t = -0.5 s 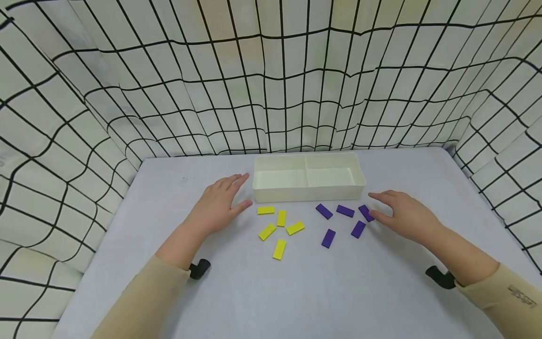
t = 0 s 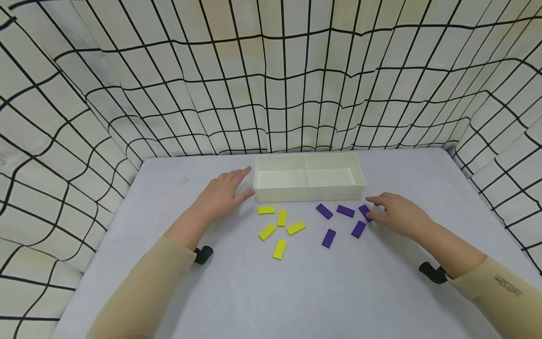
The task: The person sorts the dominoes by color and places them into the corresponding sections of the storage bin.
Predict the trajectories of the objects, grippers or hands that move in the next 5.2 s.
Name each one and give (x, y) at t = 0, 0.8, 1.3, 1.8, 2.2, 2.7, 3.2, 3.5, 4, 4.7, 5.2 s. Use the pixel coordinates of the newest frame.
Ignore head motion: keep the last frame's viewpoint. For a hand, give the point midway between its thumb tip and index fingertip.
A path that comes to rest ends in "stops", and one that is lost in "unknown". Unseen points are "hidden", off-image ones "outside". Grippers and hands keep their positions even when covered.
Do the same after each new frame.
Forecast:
purple domino: (366, 213) (366, 211) (367, 212) (373, 205) (374, 194) (353, 182) (322, 177) (305, 175) (286, 172) (270, 179) (272, 181)
right hand: (355, 208) (353, 214) (356, 213) (361, 207) (362, 196) (343, 184) (311, 179) (294, 176) (276, 173) (261, 180) (262, 182)

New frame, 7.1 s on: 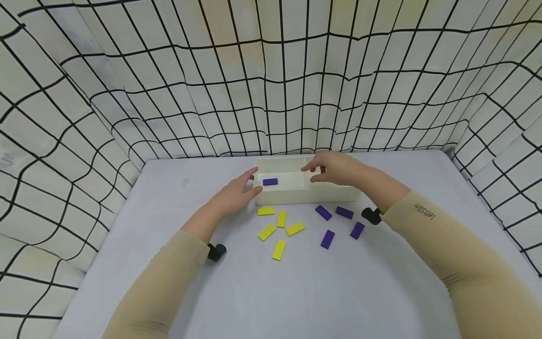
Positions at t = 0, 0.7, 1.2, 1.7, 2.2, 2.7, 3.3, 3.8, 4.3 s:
purple domino: (357, 230) (357, 230) (357, 230) (357, 230) (357, 231) (360, 233) (361, 223) (353, 201) (321, 184)
right hand: (295, 177) (340, 197) (345, 218) (347, 230) (346, 233) (347, 235) (349, 226) (341, 204) (309, 185)

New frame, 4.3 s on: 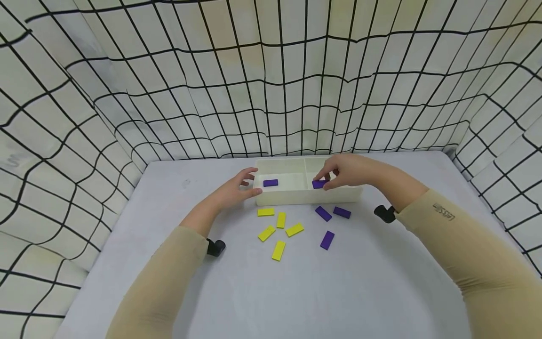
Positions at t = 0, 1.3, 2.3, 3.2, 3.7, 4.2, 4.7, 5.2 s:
purple domino: (320, 185) (286, 179) stops
right hand: (309, 186) (275, 181) (276, 182) (274, 176) (291, 181) (319, 199) (332, 210) (330, 215)

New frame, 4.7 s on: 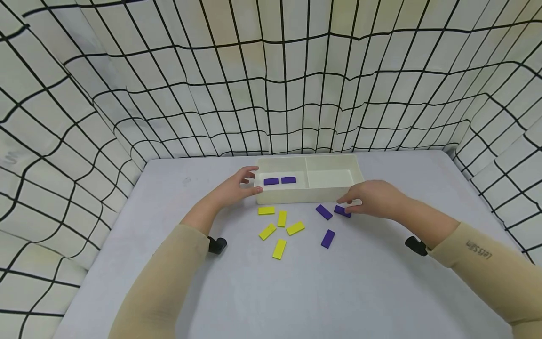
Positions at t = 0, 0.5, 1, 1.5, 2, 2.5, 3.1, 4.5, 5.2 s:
purple domino: (342, 211) (342, 210) (343, 211) (345, 209) (344, 199) (327, 186) (293, 181) (265, 179) (265, 180)
right hand: (333, 209) (330, 214) (330, 215) (334, 212) (333, 203) (315, 190) (281, 184) (255, 181) (254, 179)

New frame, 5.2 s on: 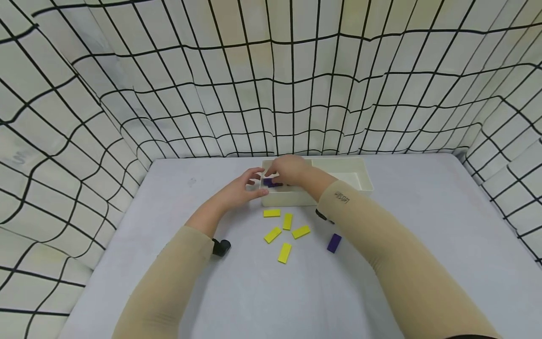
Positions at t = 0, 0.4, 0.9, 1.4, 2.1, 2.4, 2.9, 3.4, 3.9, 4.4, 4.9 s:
purple domino: (334, 243) (334, 243) (334, 243) (334, 243) (334, 243) (334, 243) (334, 244) (335, 244) (336, 238) (335, 221) (327, 203)
right hand: (259, 180) (266, 179) (283, 178) (305, 195) (319, 228) (322, 242) (322, 245) (322, 247) (323, 240) (322, 224) (314, 206)

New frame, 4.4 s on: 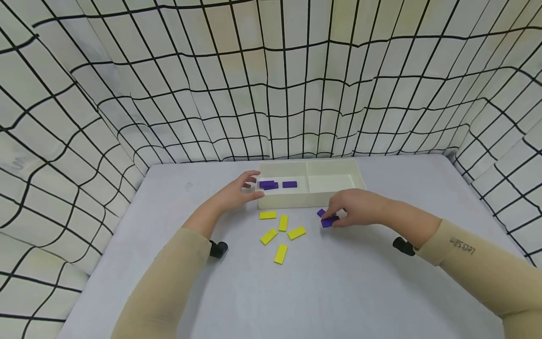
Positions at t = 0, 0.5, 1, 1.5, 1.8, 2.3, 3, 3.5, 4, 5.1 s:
purple domino: (329, 221) (321, 203) (305, 189) (289, 180) (285, 180) (280, 179) stops
right hand: (317, 224) (309, 206) (292, 191) (278, 182) (273, 182) (270, 181) (269, 183) (269, 183) (270, 181) (298, 190)

